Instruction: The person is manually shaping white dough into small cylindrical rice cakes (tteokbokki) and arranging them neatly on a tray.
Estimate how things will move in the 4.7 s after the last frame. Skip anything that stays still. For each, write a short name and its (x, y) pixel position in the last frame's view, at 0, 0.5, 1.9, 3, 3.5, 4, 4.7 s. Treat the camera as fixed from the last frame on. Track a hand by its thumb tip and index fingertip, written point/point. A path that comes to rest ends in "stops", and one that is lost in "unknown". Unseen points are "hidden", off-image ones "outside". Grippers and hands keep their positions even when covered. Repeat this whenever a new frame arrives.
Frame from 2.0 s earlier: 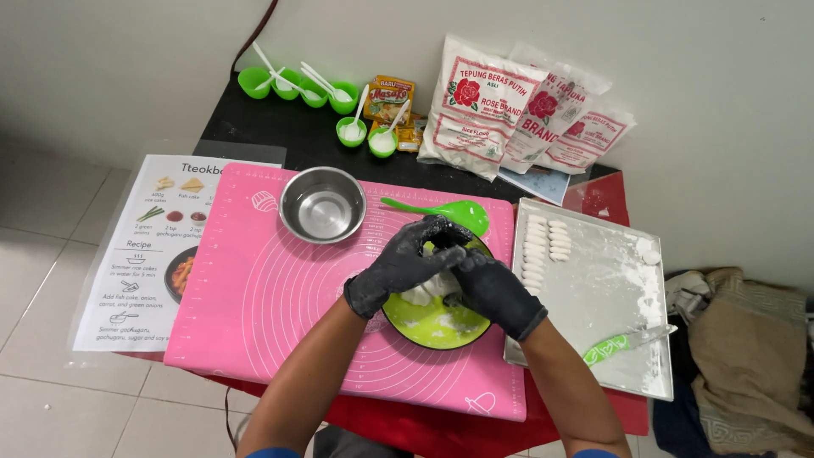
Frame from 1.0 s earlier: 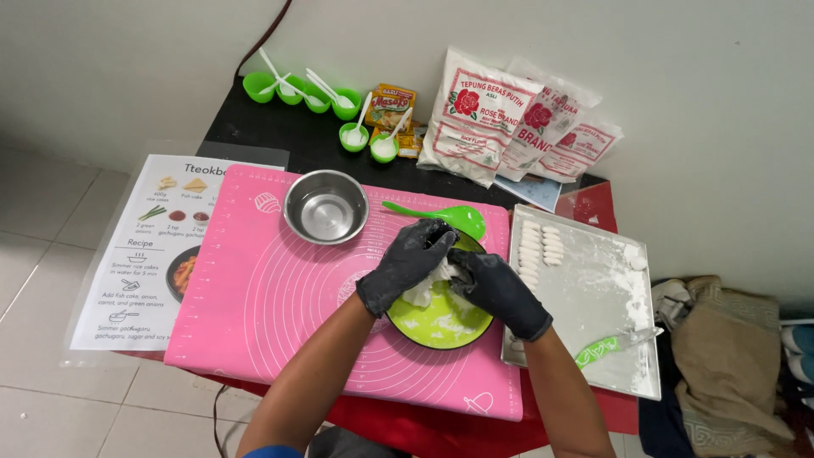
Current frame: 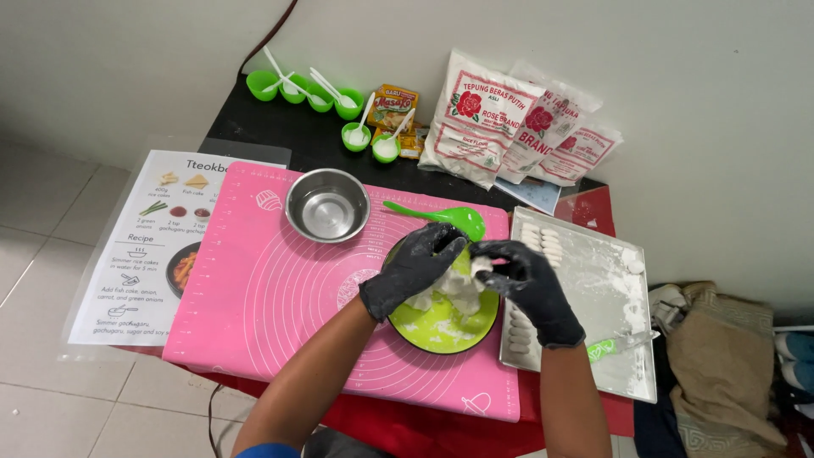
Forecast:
white dough lump: (452, 288) (443, 285) (423, 290) (417, 298) (424, 295) (466, 276) (453, 282)
left hand: (467, 240)/(458, 239) (453, 222)/(459, 239) (437, 206)/(455, 217) (439, 211)/(457, 225) (434, 202)/(446, 207) (449, 211)/(454, 209) (472, 228)/(464, 248)
right hand: (475, 277)/(479, 247) (451, 274)/(456, 248) (435, 295)/(435, 257) (405, 305)/(405, 259) (422, 300)/(408, 276) (475, 274)/(476, 228) (432, 292)/(447, 262)

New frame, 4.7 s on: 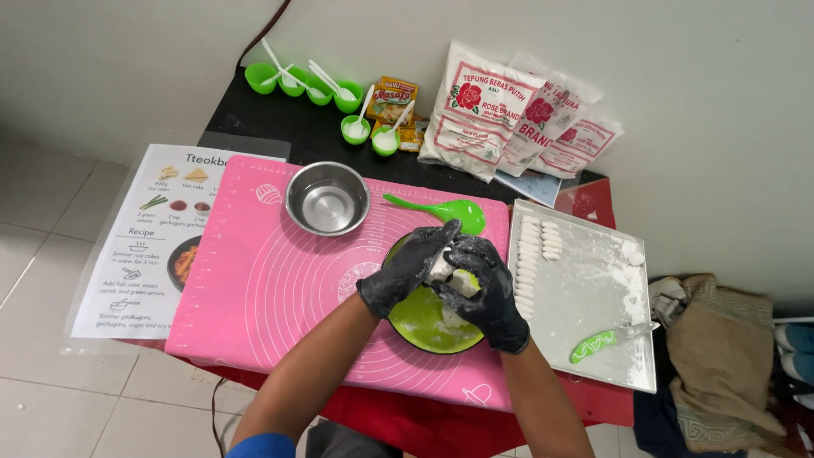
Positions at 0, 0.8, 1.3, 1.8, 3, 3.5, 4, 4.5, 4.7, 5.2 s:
white dough lump: (452, 274) (461, 265) (467, 266) (441, 270) (422, 296) (425, 308) (428, 300) (432, 291) (433, 286) (431, 295)
left hand: (470, 219)/(463, 239) (465, 230)/(456, 232) (473, 225)/(472, 220) (437, 218)/(445, 244) (454, 218)/(464, 236) (461, 243)/(454, 258) (462, 240)/(447, 259) (461, 259)/(440, 261) (444, 263)/(439, 246) (431, 289)/(430, 272)
right hand: (430, 284)/(445, 254) (443, 274)/(465, 240) (477, 249)/(484, 236) (437, 278)/(450, 254) (436, 341)/(434, 269) (455, 327)/(448, 276) (446, 303)/(451, 265) (450, 279)/(459, 258) (447, 278)/(456, 256) (444, 291)/(446, 255)

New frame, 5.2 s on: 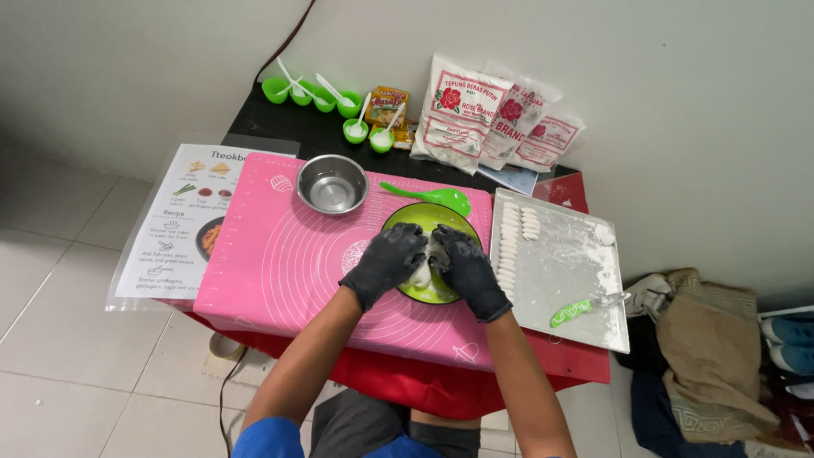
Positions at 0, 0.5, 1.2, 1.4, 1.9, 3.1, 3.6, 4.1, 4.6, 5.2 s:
left hand: (423, 258)/(422, 244) (420, 258)/(413, 261) (432, 288)/(431, 248) (440, 291)/(432, 249) (435, 295)/(430, 250) (441, 294)/(441, 255) (440, 286)/(441, 266) (435, 280)/(442, 259) (422, 237)/(428, 226) (424, 252)/(437, 214)
right hand: (435, 261)/(436, 230) (429, 272)/(417, 236) (437, 263)/(420, 229) (434, 259)/(424, 225) (433, 297)/(433, 264) (441, 261)/(440, 238) (441, 250)/(440, 234) (441, 246)/(447, 235) (434, 275)/(426, 230) (425, 282)/(428, 220)

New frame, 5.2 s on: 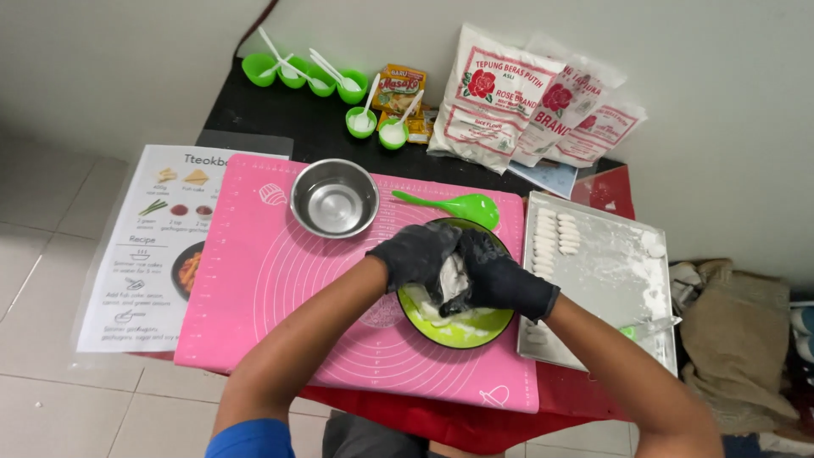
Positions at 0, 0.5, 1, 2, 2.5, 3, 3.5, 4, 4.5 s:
white dough lump: (450, 282) (454, 302) (453, 300) (451, 305) (451, 299) (459, 293) stops
left hand: (443, 278)/(459, 230) (449, 276)/(458, 246) (450, 271)/(455, 247) (475, 266)/(471, 255) (465, 271)/(452, 254) (474, 250)/(447, 271) (478, 265)/(448, 279) stops
right hand: (444, 312)/(448, 236) (449, 320)/(448, 249) (459, 315)/(449, 243) (463, 302)/(455, 245) (477, 301)/(475, 268) (582, 165)/(579, 160) (616, 78)/(615, 74) (606, 71)/(605, 69) (586, 64)/(601, 71)

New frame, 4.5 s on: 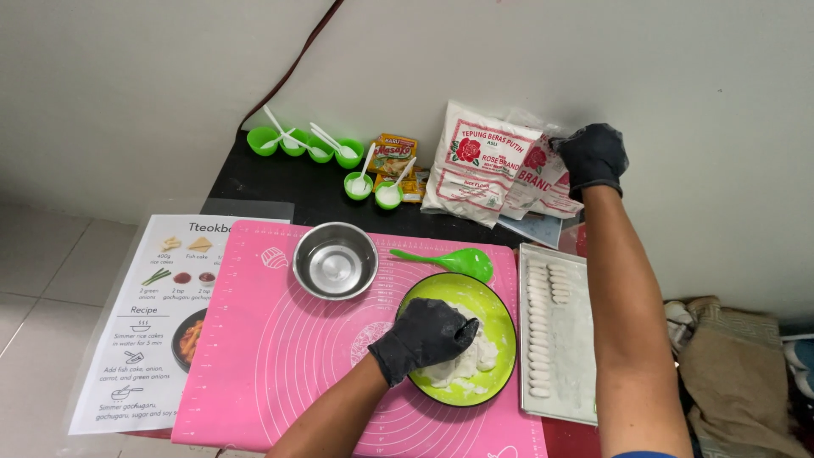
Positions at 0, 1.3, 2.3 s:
right hand: (562, 136)/(576, 140) (569, 143)/(570, 143) (582, 138)/(581, 137)

